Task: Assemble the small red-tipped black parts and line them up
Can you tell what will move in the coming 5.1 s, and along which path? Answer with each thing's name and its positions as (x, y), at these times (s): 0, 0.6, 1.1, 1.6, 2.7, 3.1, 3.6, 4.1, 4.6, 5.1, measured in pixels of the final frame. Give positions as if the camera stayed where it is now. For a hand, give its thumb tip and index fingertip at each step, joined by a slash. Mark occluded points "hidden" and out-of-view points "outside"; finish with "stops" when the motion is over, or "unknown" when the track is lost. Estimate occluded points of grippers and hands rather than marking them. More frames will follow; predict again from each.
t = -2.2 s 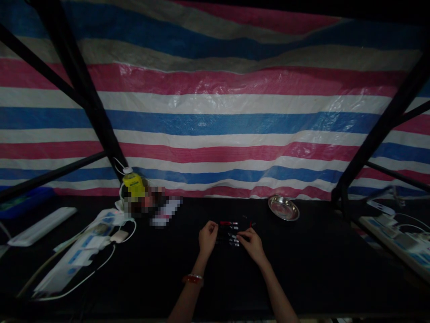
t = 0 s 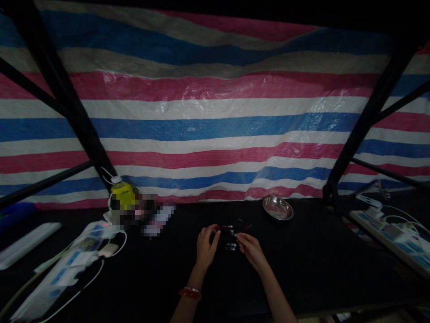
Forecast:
black pen cap: (236, 235) (237, 234) (247, 228) (248, 228) hidden hidden hidden hidden hidden hidden
left hand: (218, 232)/(218, 227) (218, 232)/(219, 236) (216, 231)/(217, 236) (217, 232)/(216, 237) (218, 235)/(217, 236) (218, 233)/(217, 236) (216, 235)/(215, 234) stops
right hand: (238, 236)/(237, 235) (240, 235)/(237, 232) (249, 232)/(248, 230) (251, 232)/(249, 229) (236, 244)/(234, 242) (236, 244)/(234, 243) (236, 243)/(235, 242) (237, 242)/(235, 241) (235, 235)/(232, 228) (235, 237)/(232, 230)

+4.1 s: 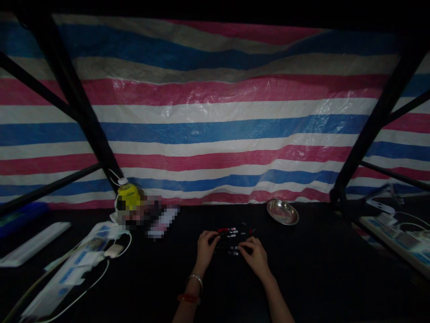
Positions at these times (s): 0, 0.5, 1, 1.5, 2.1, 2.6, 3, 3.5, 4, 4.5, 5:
black pen cap: hidden hidden hidden hidden hidden hidden hidden (238, 248) (240, 247) (250, 235) (243, 241)
left hand: (219, 235)/(219, 235) (221, 235)/(219, 234) (221, 236)/(219, 235) (217, 233)/(216, 235) (217, 234)/(217, 235) (217, 234)/(218, 236) (214, 233)/(216, 238) (219, 252)/(220, 249) (218, 252)/(219, 250) (218, 247)/(217, 245) (232, 243)/(231, 239)
right hand: (240, 246)/(239, 245) (239, 239)/(236, 232) (238, 240)/(235, 234) (241, 239)/(237, 236) (241, 241)/(236, 240) (241, 241)/(237, 241) (244, 243)/(240, 242) (241, 251)/(238, 248) (242, 248)/(241, 247) (255, 239)/(254, 237) (248, 242)/(246, 240)

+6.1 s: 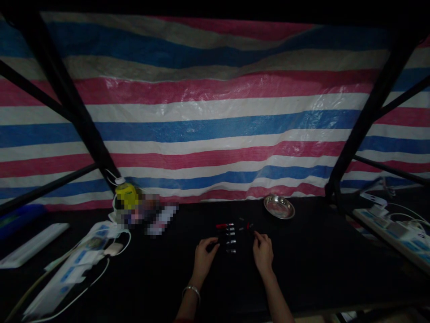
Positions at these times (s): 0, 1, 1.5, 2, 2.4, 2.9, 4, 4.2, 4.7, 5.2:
black pen: (226, 251) (226, 251) (226, 251) (226, 251) (226, 251) (225, 252) (229, 238) (230, 238) (235, 240) (236, 248)
left hand: (218, 244)/(218, 239) (218, 243)/(218, 239) (213, 239)/(212, 232) (214, 240)/(214, 231) (214, 240)/(214, 231) (211, 238)/(210, 235) (228, 241)/(225, 230) (233, 238)/(230, 229) (241, 243)/(238, 235) (242, 247)/(239, 240)
right hand: (257, 239)/(254, 232) (258, 239)/(255, 232) (236, 251)/(235, 246) (234, 253)/(234, 242) (233, 255)/(235, 235) (233, 253)/(232, 252) (244, 239)/(242, 237) (236, 246)/(234, 242) (237, 244)/(234, 241) (235, 247)/(233, 246)

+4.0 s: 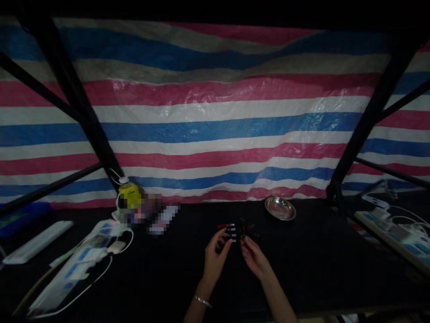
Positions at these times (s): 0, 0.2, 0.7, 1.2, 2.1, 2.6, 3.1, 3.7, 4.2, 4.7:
black pen: (227, 241) (227, 241) (227, 241) (227, 241) (227, 241) (227, 241) (228, 237) (230, 233) hidden hidden
black pen: (230, 238) (231, 237) (236, 239) (237, 247) (229, 257) (229, 254) hidden hidden hidden hidden
black pen cap: (243, 237) hidden hidden hidden (254, 239) (250, 238) (251, 243) (251, 243) hidden hidden
left hand: (230, 240)/(226, 230) (234, 238)/(232, 229) (242, 242)/(239, 235) (243, 247)/(240, 239) (230, 256)/(229, 254) (226, 257)/(230, 253) (237, 248)/(234, 232) (238, 230)/(233, 218) (238, 225)/(233, 215) (237, 223)/(232, 214)
right hand: (245, 239)/(243, 237) (237, 246)/(235, 242) (238, 243)/(235, 240) (236, 247)/(234, 245) (252, 242)/(252, 240) (249, 239)/(249, 236) (261, 239)/(261, 233) (259, 240)/(258, 234) (254, 239)/(259, 230) (241, 228)/(247, 216)

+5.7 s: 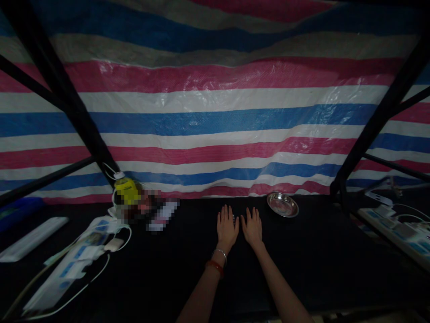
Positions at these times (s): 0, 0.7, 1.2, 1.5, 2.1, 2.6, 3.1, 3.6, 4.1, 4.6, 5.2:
black pen: hidden (226, 228) (226, 228) (233, 227) (243, 230) (242, 231) (238, 225) (238, 225) stops
left hand: (236, 218)/(231, 207) (204, 221)/(210, 217) (211, 222)/(211, 220) (237, 233)/(241, 227) (247, 236)/(250, 232) (247, 236)/(251, 235) (240, 228)/(243, 226) (241, 229)/(245, 228) (238, 228)/(242, 231) stops
right hand: (242, 217)/(248, 208) (263, 216)/(259, 214) (262, 222)/(260, 220) (254, 226)/(253, 225) (254, 230)/(252, 230) (254, 229)/(252, 231) (248, 235)/(249, 231) (257, 238)/(257, 232) (259, 238)/(258, 238) (246, 232)/(244, 233) (247, 226)/(246, 225)

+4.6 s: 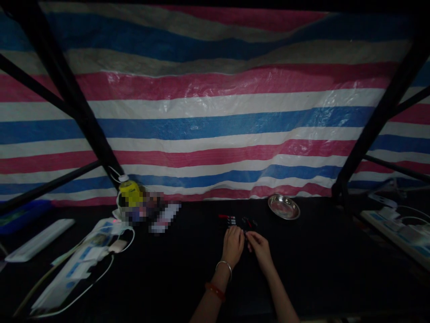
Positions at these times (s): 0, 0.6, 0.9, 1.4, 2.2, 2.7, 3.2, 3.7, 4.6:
black pen: (240, 231) (241, 231) (240, 229) (240, 229) (241, 230) (242, 231) (242, 232) (243, 232) (229, 231)
left hand: (240, 232)/(243, 237) (239, 231)/(243, 235) (240, 231)/(243, 235) (240, 231)/(244, 236) (241, 231)/(245, 237) (241, 232)/(245, 237) (241, 232)/(245, 237) (244, 233)/(247, 239) (230, 235)/(231, 230)
right hand: (247, 234)/(244, 235) (247, 228)/(247, 227) (246, 228)/(245, 228) (248, 229)/(249, 228) (249, 230)/(248, 230) (250, 230)/(249, 230) (251, 230)/(249, 230) (249, 230)/(248, 230) (248, 228)/(250, 225)

